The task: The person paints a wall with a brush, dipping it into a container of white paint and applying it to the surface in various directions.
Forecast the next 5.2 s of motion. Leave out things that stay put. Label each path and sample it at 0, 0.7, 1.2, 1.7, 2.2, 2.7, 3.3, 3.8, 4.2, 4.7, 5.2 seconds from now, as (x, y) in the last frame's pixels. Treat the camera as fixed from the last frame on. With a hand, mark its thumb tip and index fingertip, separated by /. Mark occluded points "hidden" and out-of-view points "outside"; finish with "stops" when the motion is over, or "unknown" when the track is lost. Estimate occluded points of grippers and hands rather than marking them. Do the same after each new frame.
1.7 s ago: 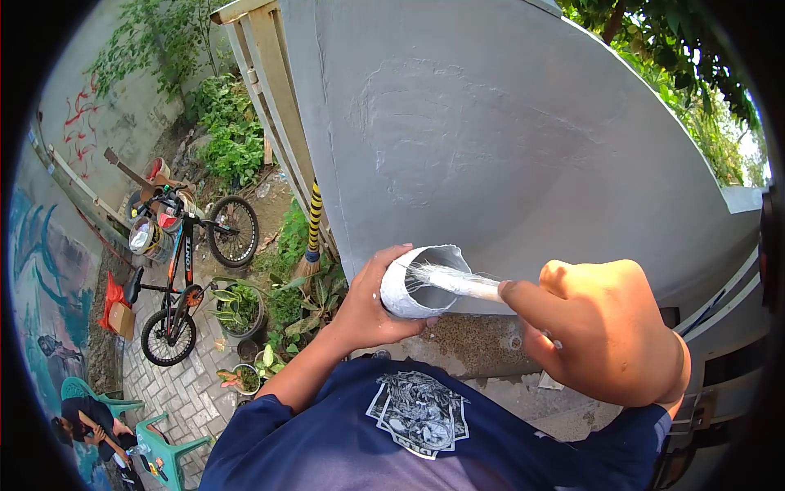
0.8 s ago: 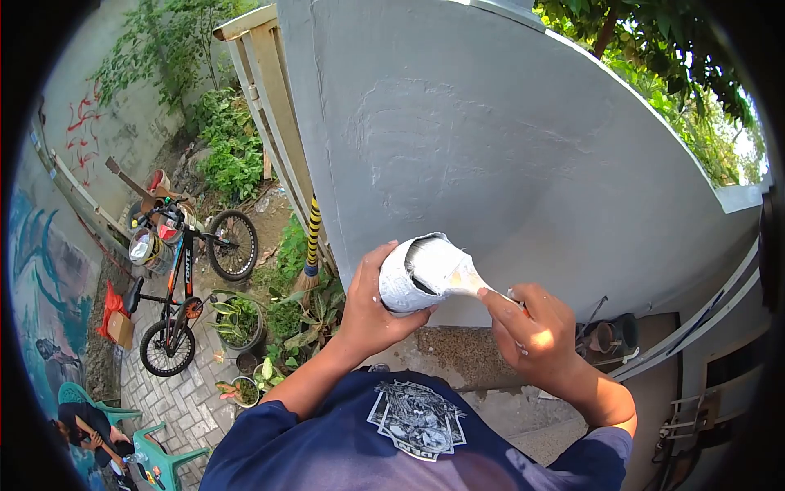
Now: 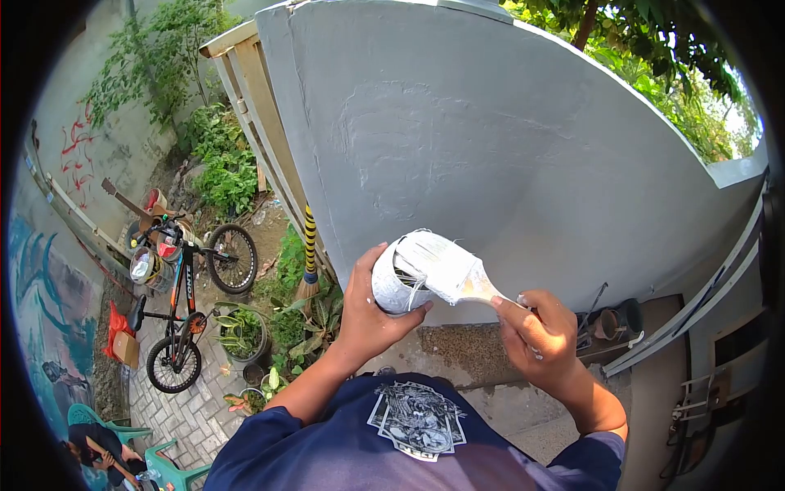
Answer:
white paint container: (401, 275) (394, 273) (410, 272) (389, 265) (404, 251) (406, 248) (410, 243) (398, 242) (396, 243) (390, 239) (396, 247)
paintbrush: (461, 276) (572, 215) (609, 114) (548, 243) (633, 101) (550, 209) (618, 115) (584, 159) (543, 232) (645, 111) (559, 218)
left hand: (426, 305)/(387, 248) (419, 307)/(379, 251) (433, 310)/(398, 251) (411, 302)/(378, 247) (425, 288)/(392, 233) (425, 284)/(395, 231) (428, 279)/(398, 227) (417, 276)/(388, 227) (415, 276)/(388, 225) (411, 276)/(381, 225) (415, 282)/(387, 230)
right hand: (510, 324)/(497, 298) (597, 265)/(607, 245) (617, 154)/(615, 145) (555, 259)/(556, 257) (646, 132)/(644, 131) (558, 232)/(560, 230) (638, 143)/(634, 143) (597, 188)/(595, 188) (559, 252)/(558, 252) (662, 149)/(659, 150) (572, 238)/(572, 237)

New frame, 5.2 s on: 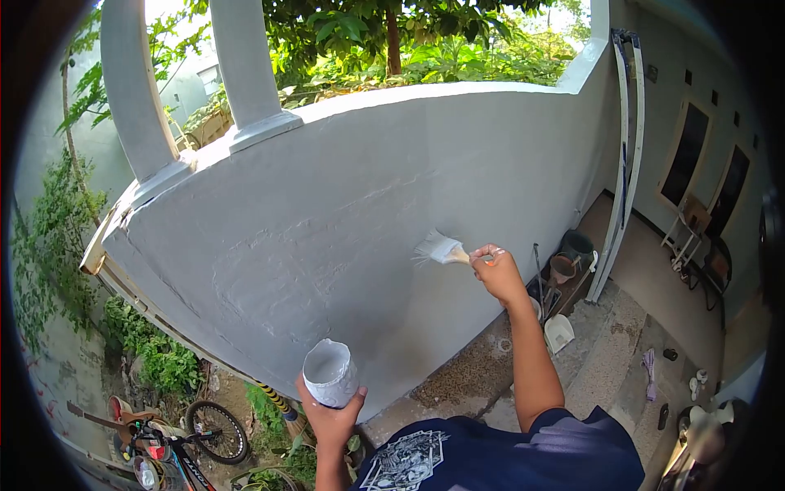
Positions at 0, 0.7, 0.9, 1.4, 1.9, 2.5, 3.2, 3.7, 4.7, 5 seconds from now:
white paint container: (330, 373) (343, 373) (345, 375) (343, 383) (348, 382) (349, 383) (342, 382) (340, 378) (353, 371) (359, 368)
paintbrush: (449, 250) (451, 113) (439, 185) (441, 245) (451, 125) (452, 203) (447, 148) (445, 224) (437, 255) (439, 301)
left hand: (364, 390)/(314, 364) (377, 391)/(327, 364) (379, 394)/(330, 367) (379, 401)/(328, 373) (382, 401)/(333, 373) (381, 401)/(332, 374) (376, 401)/(327, 374) (373, 398)/(324, 369) (384, 390)/(339, 360) (389, 388)/(344, 359)
right hand: (471, 258)/(471, 256) (482, 127)/(482, 128) (467, 205)/(467, 207) (461, 253)/(464, 251) (476, 146)/(479, 150) (477, 212)/(480, 214) (476, 172)/(479, 177) (469, 226)/(473, 225) (453, 271)/(455, 272) (453, 309)/(452, 317)

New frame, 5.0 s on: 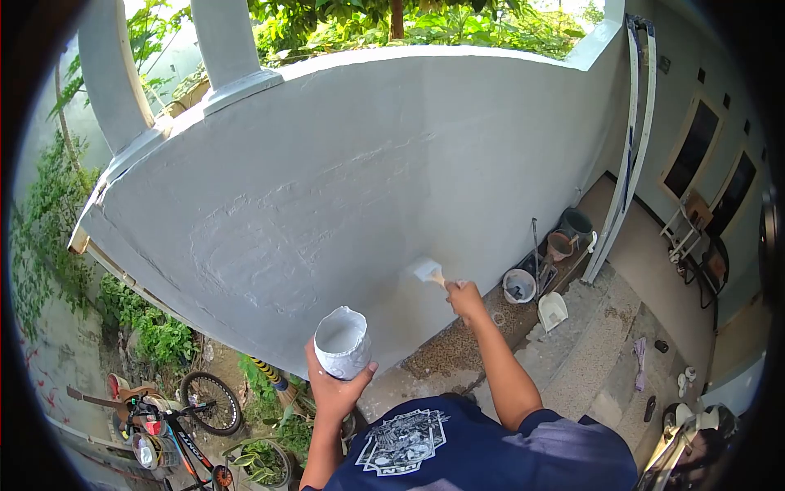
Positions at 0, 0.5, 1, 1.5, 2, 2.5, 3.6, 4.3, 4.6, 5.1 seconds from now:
white paint container: (343, 342) (355, 341) (355, 347) (345, 356) (350, 352) (349, 352) (336, 361) (358, 352) (385, 342) (464, 327)
paintbrush: (432, 273) (419, 251) (422, 208) (420, 242) (429, 202) (422, 271) (430, 254) (419, 264) (439, 293) (422, 221)
left hand: (374, 365)/(328, 332) (388, 365)/(340, 328) (389, 370)/(340, 333) (380, 380)/(332, 344) (385, 378)/(338, 341) (386, 381)/(339, 342) (375, 386)/(326, 350) (397, 374)/(354, 343) (426, 360)/(377, 332) (504, 330)/(455, 316)
right hand: (445, 281)/(444, 290) (431, 269)/(427, 278) (444, 222)/(440, 235) (436, 261)/(428, 272) (448, 224)/(438, 233) (435, 283)/(432, 296) (440, 263)/(440, 279) (430, 281)/(429, 299) (447, 298)/(443, 307) (441, 238)/(440, 254)

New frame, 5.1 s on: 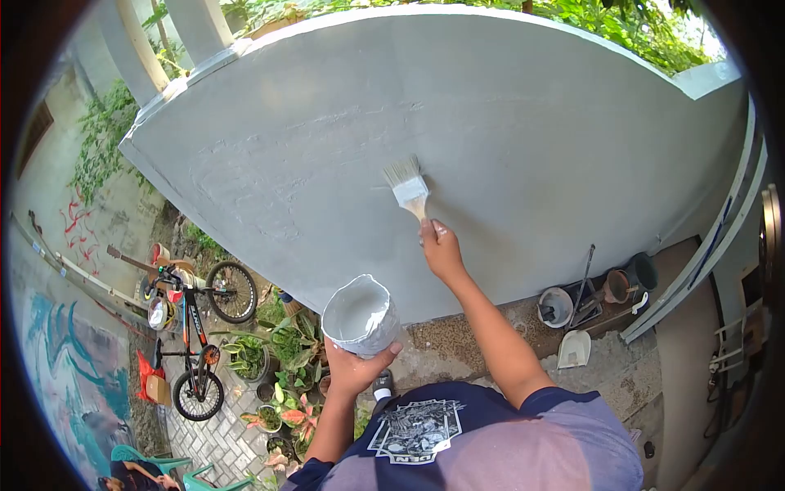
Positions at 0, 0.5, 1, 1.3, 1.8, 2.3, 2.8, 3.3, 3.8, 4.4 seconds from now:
white paint container: (359, 317) (361, 357) (370, 346) (375, 338) (356, 316) (318, 296) (300, 294) (322, 315) (351, 343) (371, 357)
paintbrush: (412, 195) (426, 254) (425, 235) (432, 255) (422, 242) (415, 214) (422, 247) (411, 217) (428, 267) (404, 205)
left hand: (400, 345)/(361, 302) (408, 374)/(356, 352) unknown
right hand: (423, 220)/(421, 236) (431, 262)/(426, 270) (432, 251)/(425, 262) (436, 261)/(431, 276) (427, 255)/(424, 269) (421, 229)/(414, 248) (424, 261)/(420, 275) (416, 232)/(412, 253) (431, 277)/(430, 292) (414, 227)/(407, 246)

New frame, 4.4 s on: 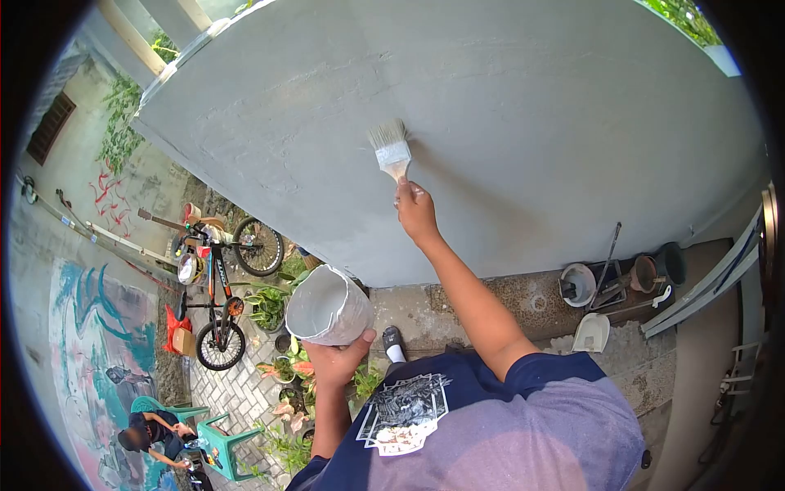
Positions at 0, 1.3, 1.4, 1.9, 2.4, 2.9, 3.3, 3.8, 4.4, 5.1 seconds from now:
white paint container: (329, 307) (294, 242) (289, 237) (286, 227) (267, 225) (283, 228) (305, 254) (312, 296) stops
paintbrush: (394, 158) (430, 247) (432, 244) (410, 165) (413, 206) (428, 211) (416, 188) (431, 250) (412, 211) (394, 188)
left hand: (372, 331)/(334, 298) (314, 277)/(304, 237) (306, 269)/(298, 229) (296, 258)/(296, 224) (278, 255)/(274, 220) (299, 259)/(291, 222) (334, 282)/(318, 249) (346, 318)/(319, 290) stops
right hand: (402, 181)/(397, 201) (432, 249)/(426, 267) (435, 251)/(425, 266) (416, 183)/(406, 207) (415, 216)/(408, 235) (426, 222)/(423, 239) (418, 207)/(414, 226) (433, 255)/(434, 270) (413, 225)/(415, 240) (401, 203)/(399, 221)

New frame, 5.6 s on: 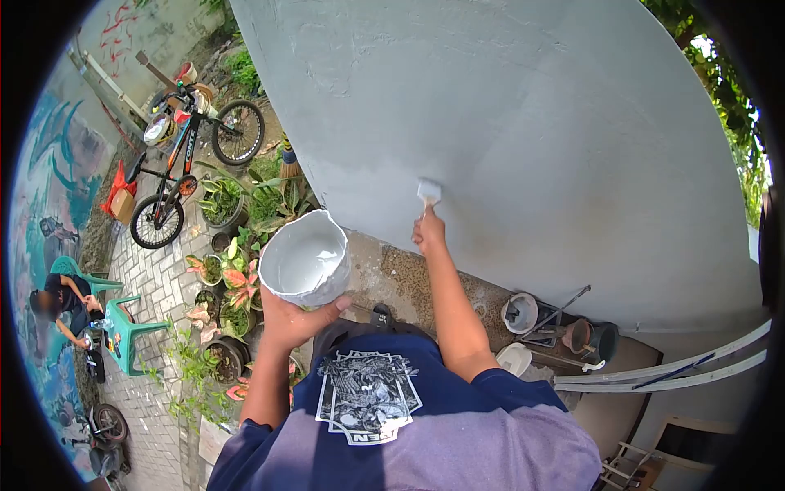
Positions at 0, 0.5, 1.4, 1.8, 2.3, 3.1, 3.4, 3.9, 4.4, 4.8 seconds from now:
white paint container: (304, 259) (317, 256) (335, 236) (316, 247) (316, 239) (296, 266) (304, 264) (331, 262) (325, 250) (347, 245)
paintbrush: (429, 195) (459, 151) (457, 147) (425, 223) (533, 104) (436, 213) (487, 165) (488, 176) (496, 149) (537, 77)
left hand: (346, 302)/(306, 243) (358, 298)/(330, 252) (373, 280)/(347, 230) (356, 291)/(322, 234) (353, 284)/(327, 231) (336, 308)/(309, 260) (341, 310)/(315, 259) (362, 308)/(333, 243) (359, 300)/(335, 244) (377, 296)/(357, 236)
right hand: (429, 202)/(419, 217) (460, 169)/(446, 186) (452, 167)/(439, 180) (426, 223)/(416, 237) (515, 134)/(491, 152) (437, 218)/(425, 233) (491, 176)/(477, 196) (481, 193)/(470, 208) (497, 166)/(481, 184) (524, 102)/(506, 126)

